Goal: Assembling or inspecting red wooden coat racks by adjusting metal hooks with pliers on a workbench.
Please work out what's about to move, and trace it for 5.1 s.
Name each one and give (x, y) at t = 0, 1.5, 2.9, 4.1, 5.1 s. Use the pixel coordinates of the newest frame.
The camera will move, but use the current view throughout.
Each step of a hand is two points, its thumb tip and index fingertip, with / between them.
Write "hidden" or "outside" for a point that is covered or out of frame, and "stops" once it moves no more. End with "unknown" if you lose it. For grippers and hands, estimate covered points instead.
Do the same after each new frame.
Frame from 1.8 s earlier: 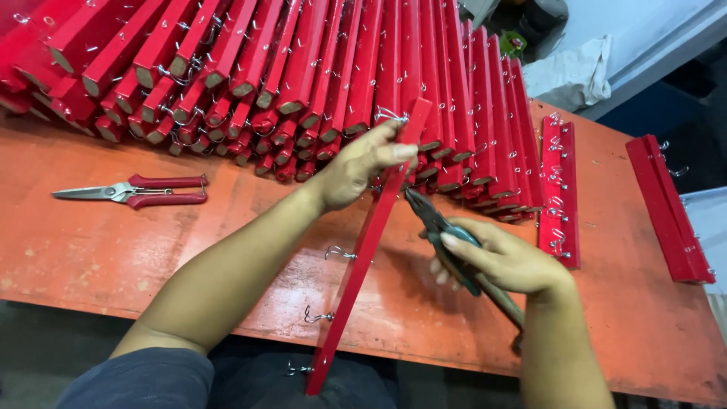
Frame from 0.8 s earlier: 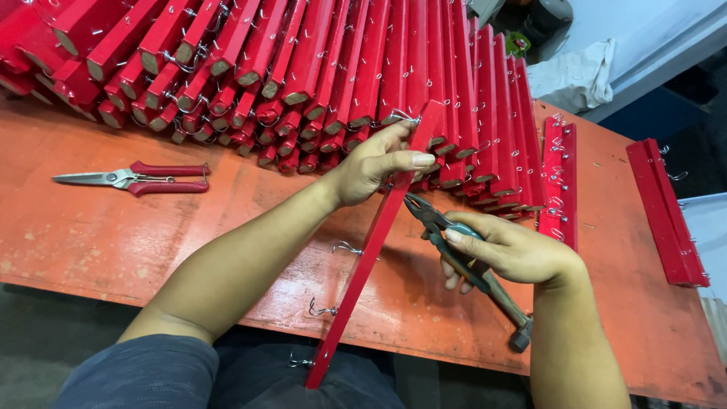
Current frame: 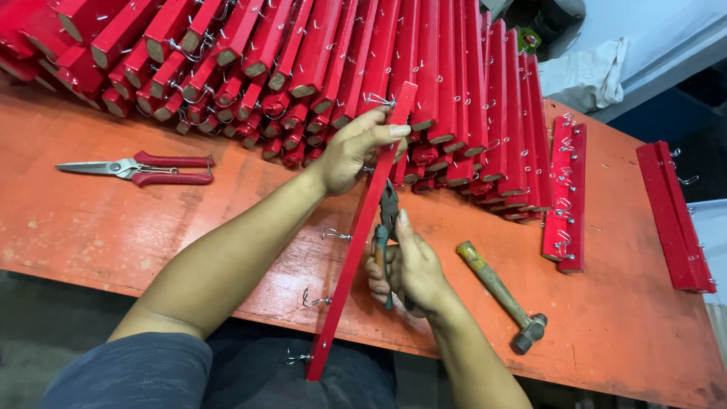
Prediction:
pliers with teal handles: (387, 236) (392, 244) (375, 273) (451, 238) (457, 220)
red wooden coat rack with hooks: (363, 232) (368, 224) (354, 203) (409, 224) (427, 208)
left hand: (397, 132)/(403, 127) (384, 197)/(399, 188) (364, 178)/(371, 177) (393, 121)/(398, 146) (392, 137)/(404, 161)
right hand: (399, 215)/(367, 251) (371, 258)/(374, 245) (377, 258)/(363, 306) (391, 252)/(427, 217) (417, 209)/(432, 199)

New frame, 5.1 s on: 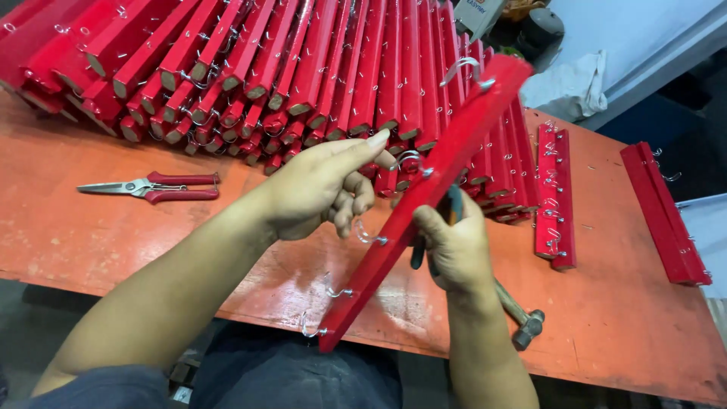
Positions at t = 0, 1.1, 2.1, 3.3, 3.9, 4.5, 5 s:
pliers with teal handles: (445, 214) (399, 202) (423, 215) (382, 239) (389, 235) stops
red wooden coat rack with hooks: (418, 204) (353, 215) (352, 222) (355, 222) (366, 227) stops
left hand: (381, 139)/(395, 162) (369, 189)/(373, 164) (375, 214)/(381, 177) (385, 194)/(380, 166) (369, 94)/(378, 95) (374, 106)/(352, 107) (369, 93)/(364, 59)
right hand: (409, 205)/(422, 197) (377, 231)/(381, 218) (432, 229)/(440, 244) (376, 234)/(368, 254) (358, 265)/(362, 240) (353, 261)/(359, 232) (354, 261)/(364, 234)

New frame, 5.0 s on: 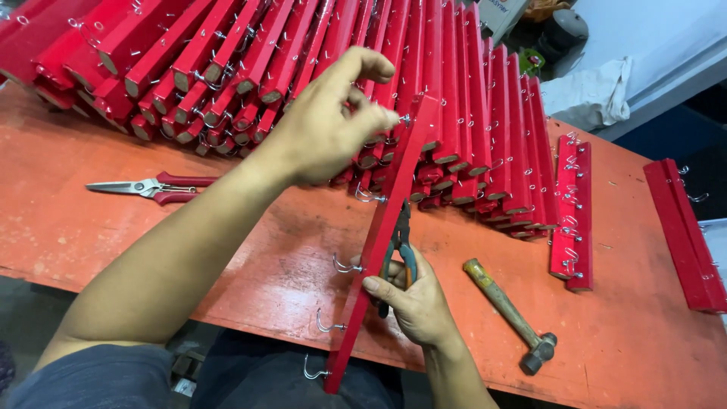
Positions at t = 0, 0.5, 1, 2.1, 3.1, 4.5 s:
pliers with teal handles: (401, 250) (398, 249) (479, 135) (462, 133) (458, 167) (420, 254)
red wooden coat rack with hooks: (379, 243) (374, 243) (386, 248) (361, 254) (356, 259) (409, 232)
left hand: (396, 115)/(391, 76) (379, 96)/(393, 105) (406, 105)/(420, 112) (414, 118)/(420, 113) (403, 159)/(410, 125) (442, 76)/(437, 65)
right hand: (366, 281)/(377, 251) (362, 283)/(369, 245) (469, 131)/(451, 132) (454, 143)/(442, 149) (460, 178)/(454, 194) (404, 288)/(396, 268)

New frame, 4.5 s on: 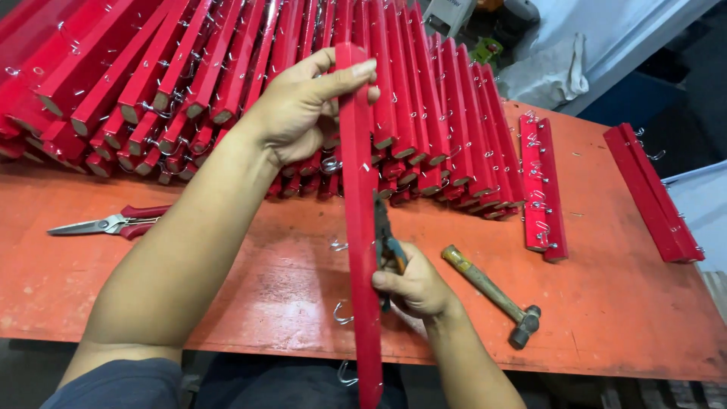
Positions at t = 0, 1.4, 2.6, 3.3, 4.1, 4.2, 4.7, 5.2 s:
pliers with teal handles: (386, 244) (538, 105) (463, 72) (531, 107) (572, 169) (573, 169) (594, 159) (621, 164)
red wooden coat rack with hooks: (360, 222) (478, 112) (429, 90) (423, 85) stops
red wooden coat rack with hooks: (552, 190) (552, 190) (552, 190) (552, 190) (552, 190) (560, 185) (582, 179) (589, 178)
left hand: (368, 70)/(366, 61) (463, 130)/(458, 95) (450, 140)/(451, 111) (483, 152)/(483, 120) (498, 187)/(510, 153) (498, 185)/(511, 152) (496, 186)/(516, 157) (500, 187)/(518, 160)
right hand: (373, 279)/(366, 262) (496, 115)/(503, 117) (441, 77)/(456, 87) (512, 118)/(518, 129) (555, 183)/(566, 184) (551, 186)/(568, 186) (578, 182)/(589, 177) (598, 176)/(605, 175)

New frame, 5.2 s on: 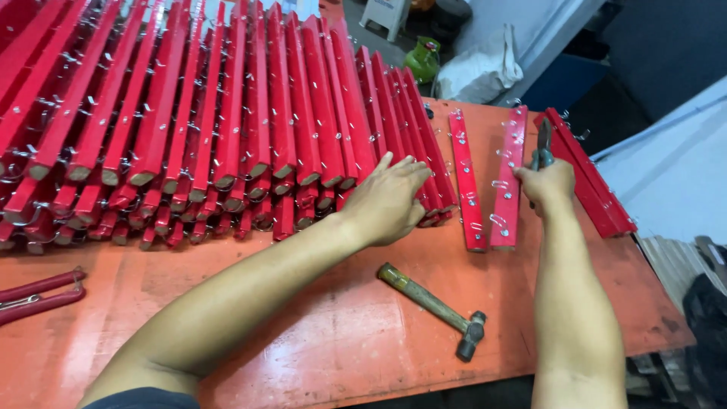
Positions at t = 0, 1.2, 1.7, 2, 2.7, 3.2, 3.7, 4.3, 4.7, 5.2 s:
pliers with teal handles: (542, 157) (347, 205) (269, 235) (274, 246) (281, 242) (267, 235) (256, 218) (229, 270) (258, 273) (262, 271)
red wooden coat rack with hooks: (509, 178) (29, 391) (74, 393) (100, 389) (107, 377) (102, 390) outside (81, 391) (141, 367) (157, 354)
left hand: (414, 205)/(431, 172) (271, 284)/(298, 274) (135, 118)/(201, 122) (170, 158)/(210, 157) (191, 237)/(201, 175) (201, 238)/(201, 185) (200, 226)/(203, 175) (205, 221)/(210, 173) (214, 204)/(210, 151) (236, 292)/(243, 243)
right hand: (523, 171)/(529, 169) (310, 211)/(320, 202) (227, 278)/(250, 255) (226, 291)/(251, 262) (278, 256)/(280, 269) (268, 247)/(280, 256) (251, 226)/(275, 248) (230, 249)/(221, 288) (229, 303)/(238, 286) (231, 310)/(244, 290)

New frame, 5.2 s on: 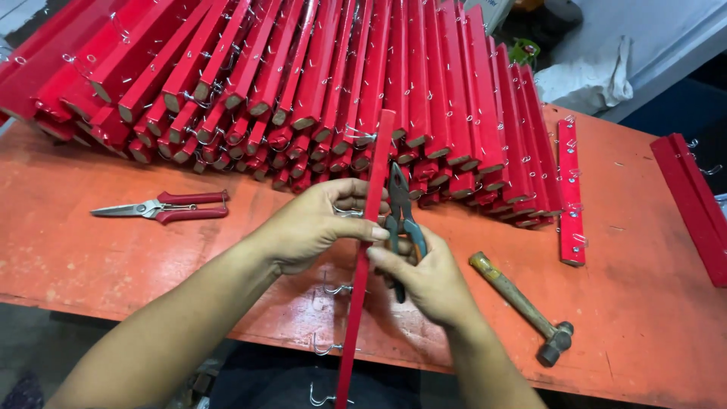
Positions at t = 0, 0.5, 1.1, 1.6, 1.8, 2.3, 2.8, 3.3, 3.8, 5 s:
pliers with teal handles: (400, 224) (440, 246) (430, 246) (383, 272) (389, 269) (405, 257) (400, 261) (411, 286) (408, 321) (368, 321)
red wooden coat rack with hooks: (362, 261) (365, 260) (360, 258) (357, 259) (360, 259) (377, 263) (373, 260) (364, 255) (359, 249) (342, 233)
left hand: (387, 235)/(389, 195) (391, 241)/(396, 203) (384, 236)/(387, 200) (380, 231)/(382, 198) (389, 222)/(388, 190) (382, 231)/(373, 198) (366, 247)/(380, 255) (371, 294)/(373, 272) (369, 313)/(372, 275) (358, 288)/(357, 260)
right hand: (370, 251)/(378, 238) (443, 253)/(446, 272) (427, 236)/(445, 265) (391, 253)/(377, 296) (387, 254)/(374, 276) (371, 278)/(381, 256) (358, 292)/(373, 257) (408, 296)/(402, 309) (409, 323)/(401, 325) (364, 319)/(356, 339)

